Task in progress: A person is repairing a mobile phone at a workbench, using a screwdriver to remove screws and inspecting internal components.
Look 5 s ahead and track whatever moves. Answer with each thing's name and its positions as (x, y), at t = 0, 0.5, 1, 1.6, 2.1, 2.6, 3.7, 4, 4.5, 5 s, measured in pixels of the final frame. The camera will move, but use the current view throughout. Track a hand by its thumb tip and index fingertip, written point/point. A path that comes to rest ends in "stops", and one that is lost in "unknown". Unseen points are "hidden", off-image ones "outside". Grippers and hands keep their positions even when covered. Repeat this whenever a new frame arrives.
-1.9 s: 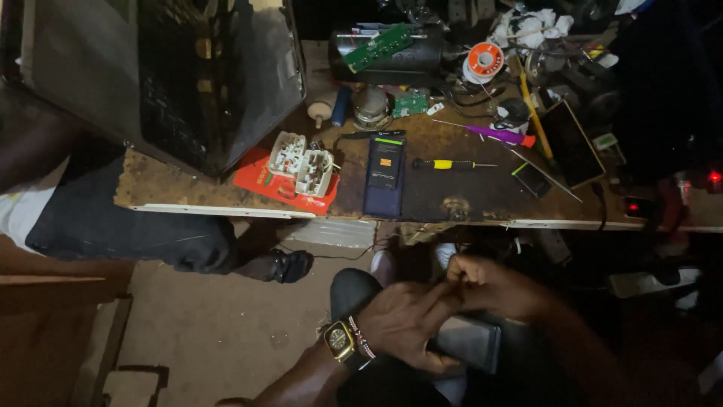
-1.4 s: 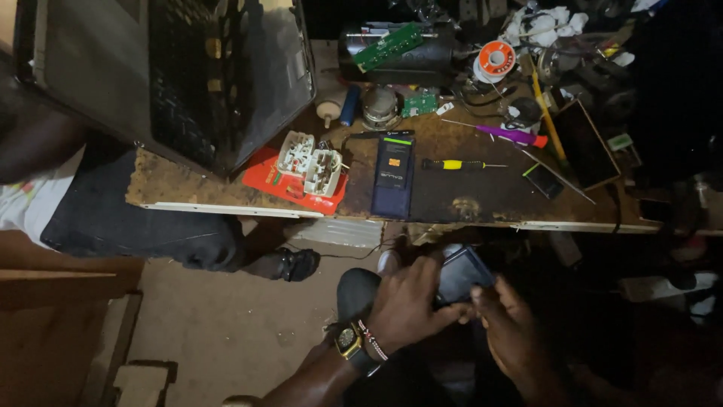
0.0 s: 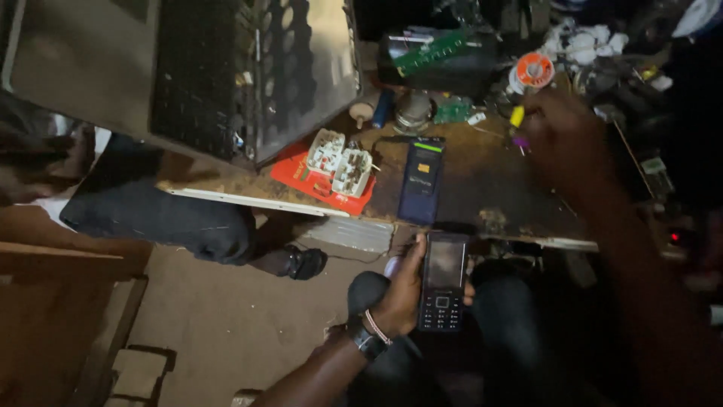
black mobile phone body: (443, 283) (445, 275) (439, 270) (446, 267) (448, 266) (444, 267) (438, 259) (442, 257) (443, 266) (443, 285)
left hand: (420, 238)/(470, 269) (406, 244)/(464, 246) (395, 241)/(456, 241) (411, 250)/(465, 240) (413, 250)/(466, 236) (411, 249)/(460, 239) (447, 260)/(452, 240) (450, 264)/(449, 242) (451, 268)/(446, 259) (448, 280)/(450, 266)
right hand: (539, 119)/(529, 116) (435, 308)/(455, 273) (436, 304)/(452, 269) (433, 287)/(455, 256) (434, 285)/(457, 258) (433, 283)/(451, 256) (457, 277)/(450, 274) (456, 277)/(459, 266) (461, 290)/(456, 272) (465, 319)/(458, 290)

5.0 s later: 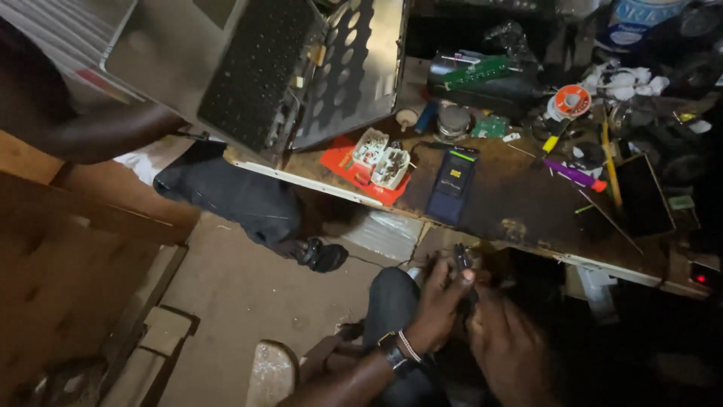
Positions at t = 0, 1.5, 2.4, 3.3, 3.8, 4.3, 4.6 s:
black mobile phone body: (464, 277) (464, 291) (473, 307) (455, 276) (458, 288) (455, 294) (448, 284)
left hand: (470, 272)/(473, 261) (472, 281)/(468, 278) (473, 287)/(472, 283) (463, 269)/(453, 261) (462, 269)/(457, 277) (455, 264)/(459, 263) (431, 254)/(469, 268)
right hand: (480, 312)/(477, 283) (478, 320)/(477, 305) (475, 362)/(482, 315) (470, 305)/(469, 294) (470, 334)/(469, 301) (468, 352)/(468, 309) (448, 328)/(463, 299)

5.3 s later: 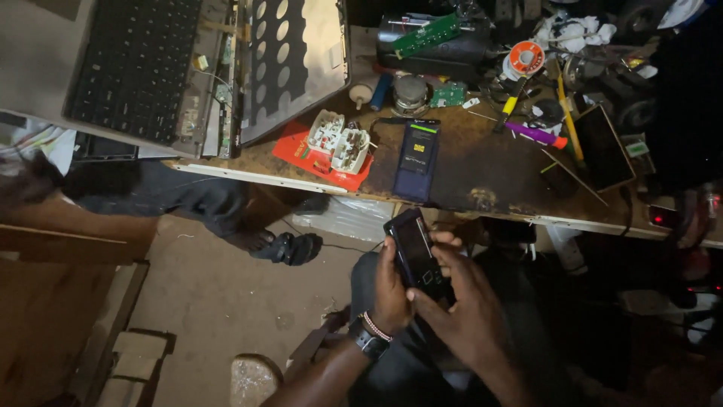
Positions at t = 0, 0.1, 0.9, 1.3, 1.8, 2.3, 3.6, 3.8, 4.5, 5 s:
black mobile phone body: (418, 258) (413, 258) (410, 252) (405, 246) (406, 244) (423, 260) (420, 260) (420, 259) (426, 260) (427, 260)
phone front cover with keypad: hidden hidden (438, 253) (482, 245) (481, 170) (474, 155) stops
left hand: (399, 262)/(397, 239) (385, 242)/(418, 225) (381, 238)/(407, 219) (365, 230)/(408, 205) (360, 220)/(419, 194) (385, 228)/(456, 232) (385, 224)/(448, 229) (385, 224)/(450, 230) (393, 230)/(457, 233) (394, 230)/(456, 235)
right hand: (414, 295)/(433, 250) (417, 292)/(436, 250) (427, 284)/(451, 246) (464, 277)/(493, 242) (501, 173)/(493, 163) (450, 230)/(447, 208) (442, 317)/(438, 309) (437, 318)/(434, 309) (445, 311)/(447, 289) (448, 310)/(448, 289)

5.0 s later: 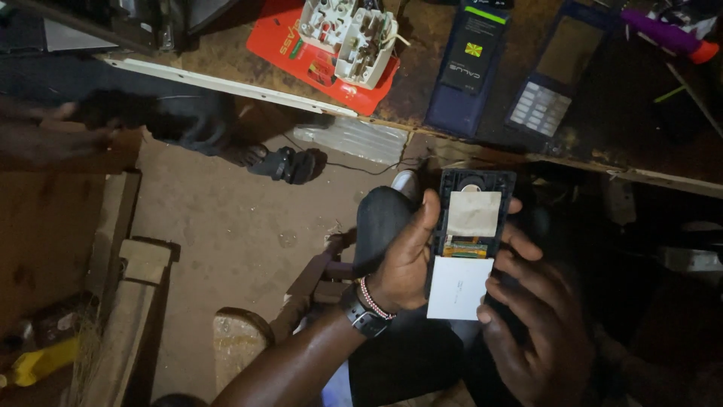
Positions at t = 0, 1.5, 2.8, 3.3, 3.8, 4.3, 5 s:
black mobile phone body: (469, 240) (471, 240) (486, 255) (482, 251) (478, 248) (468, 238) (465, 237)
left hand: (427, 194)/(519, 210) (428, 193)/(519, 210) (462, 259)/(462, 216) (444, 203)/(534, 224) (437, 198)/(526, 215) (426, 187)/(513, 195) (421, 186)/(514, 193)
right hand: (488, 310)/(491, 281) (490, 309)/(490, 280) (490, 304)/(489, 274) (509, 307)/(515, 265) (642, 124)/(645, 119) (618, 95)/(618, 134) (610, 90)/(612, 126)

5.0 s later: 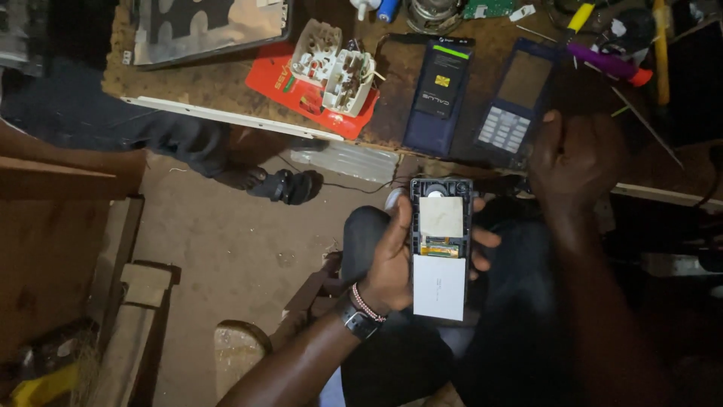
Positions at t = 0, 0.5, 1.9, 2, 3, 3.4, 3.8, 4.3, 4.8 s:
black mobile phone body: (441, 244) (429, 237) (430, 242) (435, 244) (429, 237) (427, 229) (424, 228) (411, 213) (402, 214)
left hand: (399, 199)/(482, 203) (388, 197)/(465, 204) (385, 202)/(462, 214) (396, 208)/(467, 206) (391, 201)/(455, 202) (388, 193)/(458, 192) (382, 189)/(451, 184) (367, 176)/(436, 167) (356, 177)/(431, 168)
right hand: (562, 112)/(568, 143) (556, 134)/(556, 123) unknown

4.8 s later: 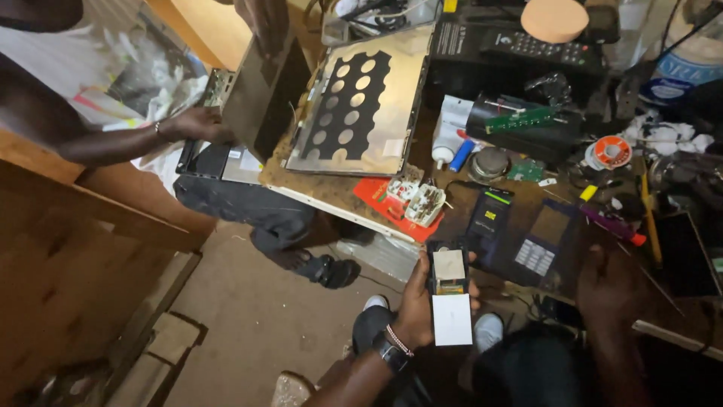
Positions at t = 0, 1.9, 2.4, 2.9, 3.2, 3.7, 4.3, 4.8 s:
black mobile phone body: (450, 288) (443, 279) (401, 283) (291, 224) (232, 182) (254, 187) (256, 195) (272, 202)
left hand: (421, 254)/(475, 259) (407, 249)/(461, 247) (379, 259)/(410, 260) (259, 197)/(320, 189) (205, 172)/(267, 149) (216, 170)/(273, 148) (216, 178)/(277, 157) (233, 185)/(292, 164)

